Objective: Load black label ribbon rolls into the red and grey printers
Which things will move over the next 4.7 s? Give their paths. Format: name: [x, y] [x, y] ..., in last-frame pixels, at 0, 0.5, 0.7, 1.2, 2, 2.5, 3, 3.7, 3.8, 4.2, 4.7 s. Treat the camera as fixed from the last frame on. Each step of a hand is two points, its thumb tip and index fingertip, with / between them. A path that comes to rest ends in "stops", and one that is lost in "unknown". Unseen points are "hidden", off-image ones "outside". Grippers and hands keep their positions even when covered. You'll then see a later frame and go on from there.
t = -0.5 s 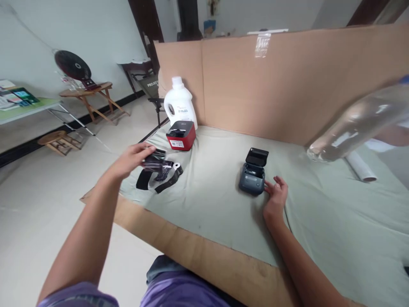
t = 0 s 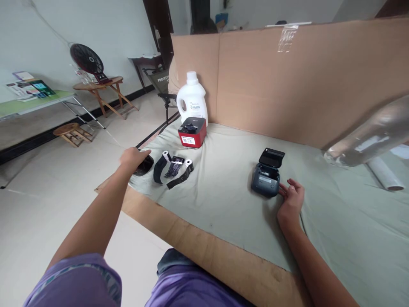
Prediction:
black ribbon roll: [157, 157] [148, 160] stops
black ribbon roll: [185, 169] [185, 169] [187, 168] [210, 163] [231, 185] [231, 183] [229, 178] [234, 185] [233, 183] [235, 178] [268, 179]

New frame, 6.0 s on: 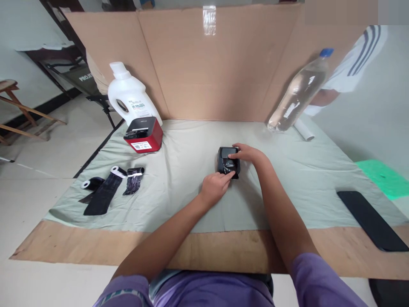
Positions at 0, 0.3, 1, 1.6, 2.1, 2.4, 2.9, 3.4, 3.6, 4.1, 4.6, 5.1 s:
small grey printer: [228, 161] [228, 162] [223, 160] [222, 158] [225, 158] [235, 143] [272, 138] [270, 139] [273, 143] stops
red and black printer: [144, 136] [144, 136] [144, 136] [144, 136] [144, 136] [144, 136] [144, 136] [144, 136] [144, 136] [147, 136] [217, 158] [225, 160]
left hand: [227, 180]/[233, 173] [228, 180]/[233, 174] [228, 182]/[235, 176] [231, 183]/[233, 182] [230, 186]/[229, 187] [230, 186]/[237, 180] [230, 186]/[237, 180] [176, 158]/[183, 154] [120, 135]/[120, 130] [135, 134]/[139, 129] [204, 162]/[199, 144] [210, 163]/[206, 148]
right hand: [228, 157]/[231, 147] [228, 156]/[232, 147] [216, 162]/[228, 144] [217, 173]/[225, 146] [216, 168]/[231, 146] [233, 153]/[245, 134] [265, 146]/[283, 132] [262, 143]/[284, 127] [214, 144]/[221, 126] [148, 147]/[162, 127] [220, 176]/[234, 154] [229, 178]/[240, 157]

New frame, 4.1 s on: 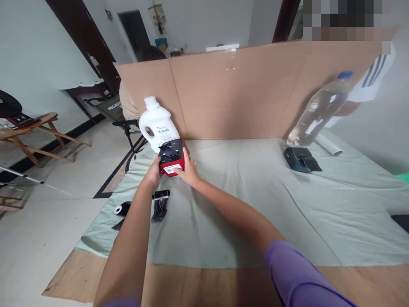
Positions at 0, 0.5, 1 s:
red and black printer: [172, 158] [247, 179] [255, 181]
left hand: [161, 157]/[164, 151] [234, 183]/[226, 165] [241, 184]/[234, 168]
right hand: [174, 169]/[186, 148] [252, 199]/[265, 174] [261, 200]/[270, 177]

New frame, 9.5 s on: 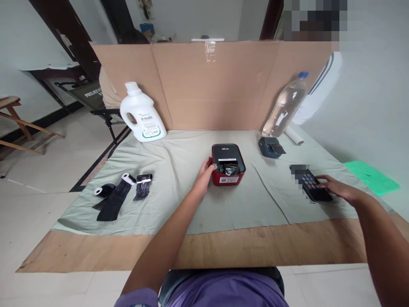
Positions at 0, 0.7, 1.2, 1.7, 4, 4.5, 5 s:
thin black ribbon roll: hidden hidden hidden [226, 156] [228, 167] stops
left hand: [215, 165]/[212, 156] [216, 166]/[212, 156] [216, 166]/[214, 156] [216, 166]/[212, 152] [218, 161]/[224, 164] stops
right hand: [316, 182]/[313, 179] [316, 183]/[313, 179] [285, 170]/[284, 170] [237, 148]/[233, 143] [320, 187]/[315, 178] unknown

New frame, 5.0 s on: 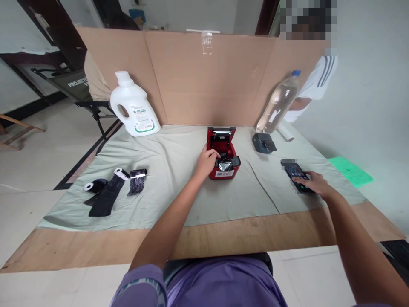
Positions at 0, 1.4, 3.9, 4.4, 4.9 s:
black ribbon roll with long tail: [114, 184] [114, 184] [145, 166] [225, 146] [226, 151]
thin black ribbon roll: [224, 161] [224, 162] [147, 159] stops
left hand: [214, 156]/[220, 158] [214, 155]/[220, 158] [189, 164]/[190, 160] [218, 172]/[213, 154] [223, 158]/[220, 162]

